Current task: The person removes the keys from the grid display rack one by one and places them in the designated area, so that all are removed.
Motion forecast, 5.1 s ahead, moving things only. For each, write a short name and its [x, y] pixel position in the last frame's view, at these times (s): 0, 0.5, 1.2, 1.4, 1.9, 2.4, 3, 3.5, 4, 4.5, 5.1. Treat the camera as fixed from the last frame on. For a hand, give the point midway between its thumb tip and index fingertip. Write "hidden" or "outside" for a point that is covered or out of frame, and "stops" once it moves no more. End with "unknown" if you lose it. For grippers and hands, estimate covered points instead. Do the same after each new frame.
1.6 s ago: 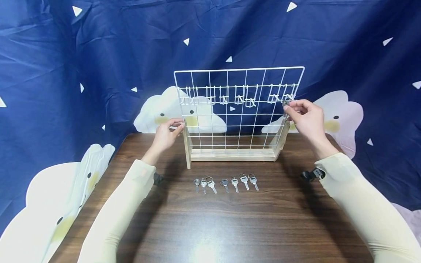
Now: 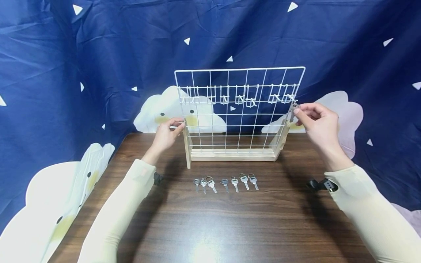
silver key with ring: [293, 112] [294, 116] [286, 130] [283, 136] [279, 146] [275, 153] [271, 161] [267, 166] [266, 173] [265, 178] [267, 180]
right hand: [300, 110] [302, 115] [292, 129] [289, 134] [285, 144] [281, 151] [277, 159] [273, 164] [272, 172] [272, 178] [275, 179]

